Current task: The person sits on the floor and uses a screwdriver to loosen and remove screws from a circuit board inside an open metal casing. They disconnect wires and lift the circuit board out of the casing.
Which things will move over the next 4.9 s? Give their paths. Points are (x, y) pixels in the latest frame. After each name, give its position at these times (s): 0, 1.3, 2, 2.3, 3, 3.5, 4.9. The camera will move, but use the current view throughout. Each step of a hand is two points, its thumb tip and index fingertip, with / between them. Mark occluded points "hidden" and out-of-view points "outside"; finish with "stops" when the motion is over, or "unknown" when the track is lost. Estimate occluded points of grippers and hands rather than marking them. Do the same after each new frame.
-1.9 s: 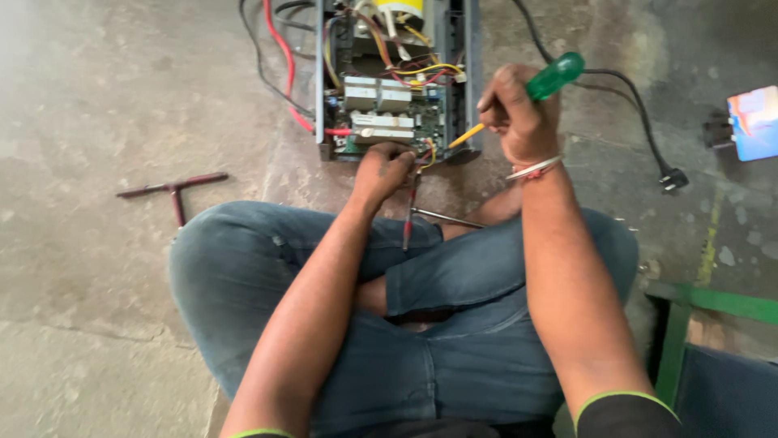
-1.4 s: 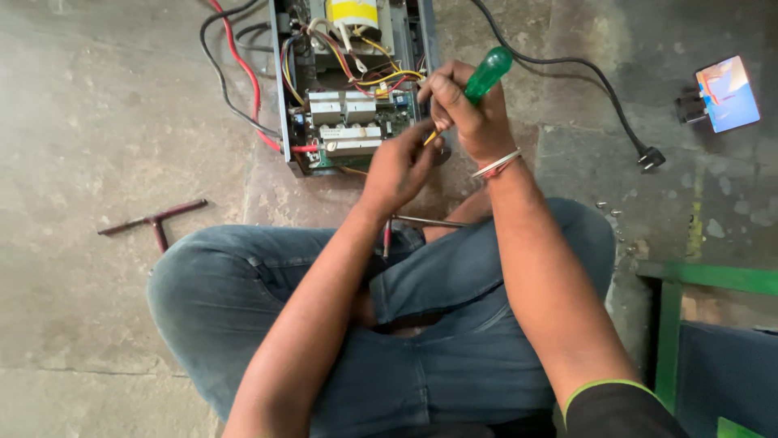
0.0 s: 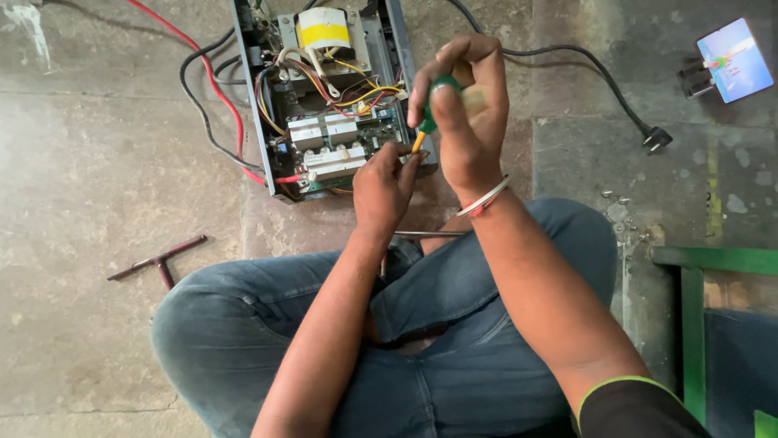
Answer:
green-handled screwdriver with yellow shaft: (428, 122) (422, 115) (435, 120) (433, 103) (447, 116) (440, 107) (533, 96)
left hand: (418, 158)/(408, 156) (423, 152)/(404, 149) (404, 186)/(397, 174) (405, 183)/(405, 168) (407, 178)/(407, 168) stops
right hand: (450, 93)/(433, 76) (434, 100)/(432, 74) (502, 43)/(449, 84) (472, 54)/(444, 54) (507, 38)/(435, 75) (479, 52)/(426, 62) outside/(534, 24)

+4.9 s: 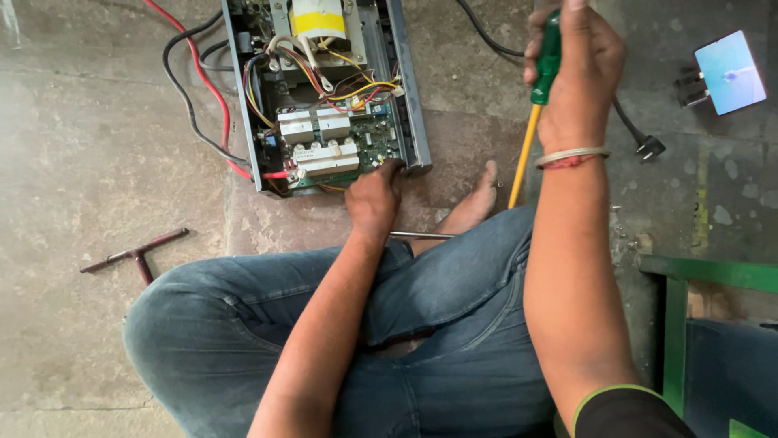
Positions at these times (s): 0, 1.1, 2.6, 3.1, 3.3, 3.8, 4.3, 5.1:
green-handled screwdriver with yellow shaft: (539, 102) (508, 114) (498, 120) (495, 120) (495, 118) (502, 116) (441, 155) (447, 204)
left hand: (399, 171)/(401, 166) (398, 174)/(401, 168) (401, 172)/(403, 166) (402, 172)/(398, 169) (401, 169)/(400, 164) (387, 176)/(380, 175) (346, 203)/(359, 200) (328, 197)/(354, 185)
right hand: (579, 2)/(544, 28) (531, 12)/(499, 41) (507, 22)/(480, 50) (501, 23)/(476, 50) (502, 20)/(476, 49) (510, 11)/(485, 40) (394, 173)/(397, 156) (361, 219)/(349, 202)

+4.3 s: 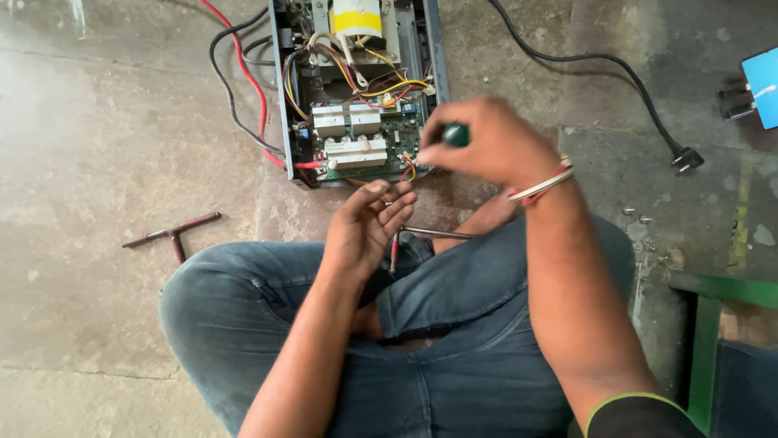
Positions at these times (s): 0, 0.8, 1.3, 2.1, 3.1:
green-handled screwdriver with yellow shaft: (468, 141) (472, 192) (466, 198) (478, 209) (665, 219)
left hand: (374, 187)/(386, 186) (358, 181)/(383, 171) (340, 178)/(382, 170) (377, 194)/(379, 158) (400, 193)/(406, 183)
right hand: (422, 156)/(426, 142) (387, 202)/(377, 186) (382, 202)/(383, 184) (402, 211)/(408, 197) (633, 225)/(641, 231)

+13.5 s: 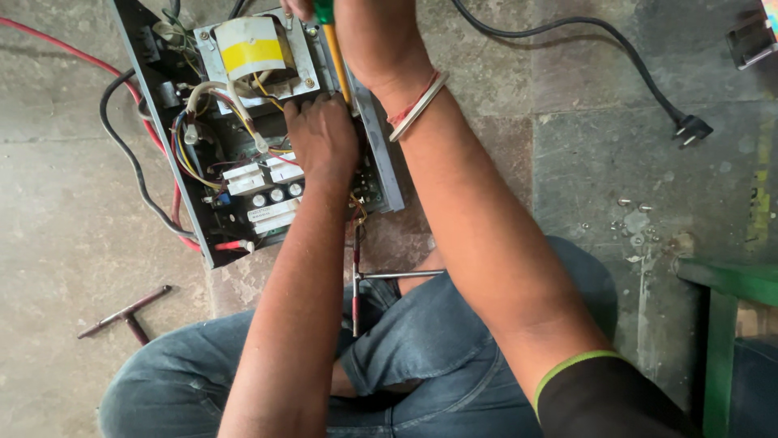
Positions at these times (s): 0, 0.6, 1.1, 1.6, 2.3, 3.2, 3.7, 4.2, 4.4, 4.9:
green-handled screwdriver with yellow shaft: hidden hidden (605, 56) (540, 272) (667, 247) (666, 194) hidden outside outside outside
left hand: (333, 111)/(340, 113) (333, 110)/(338, 108) (338, 145)/(333, 135) (367, 203)/(367, 186) (339, 280)/(343, 242) (141, 247)/(146, 225) (89, 239)/(101, 211) (113, 152)/(124, 135) (151, 179)/(147, 150) (130, 183)/(125, 165)

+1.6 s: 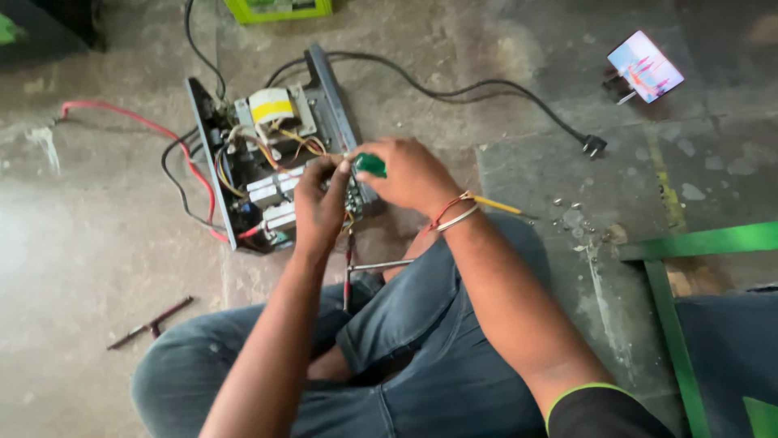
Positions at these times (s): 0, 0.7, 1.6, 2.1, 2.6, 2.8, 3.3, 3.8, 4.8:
green-handled screwdriver with yellow shaft: (444, 191) (530, 190) (576, 206) (374, 70) (201, 91) (194, 107) (171, 120) (164, 126) (166, 127)
left hand: (346, 164)/(347, 162) (331, 208)/(334, 196) (212, 218)/(215, 211) (192, 197)/(200, 187) (209, 164)/(215, 158) (230, 169)/(231, 154) (218, 172)/(217, 163) (228, 177)/(231, 167) (207, 173)/(212, 164)
right hand: (356, 175)/(352, 155) (445, 157)/(468, 154) (552, 203)/(572, 205) (329, 30)/(349, 39) (202, 78)/(219, 92) (186, 106)/(203, 119) (163, 128)/(176, 137) (148, 140)/(168, 148) (158, 131)/(174, 139)

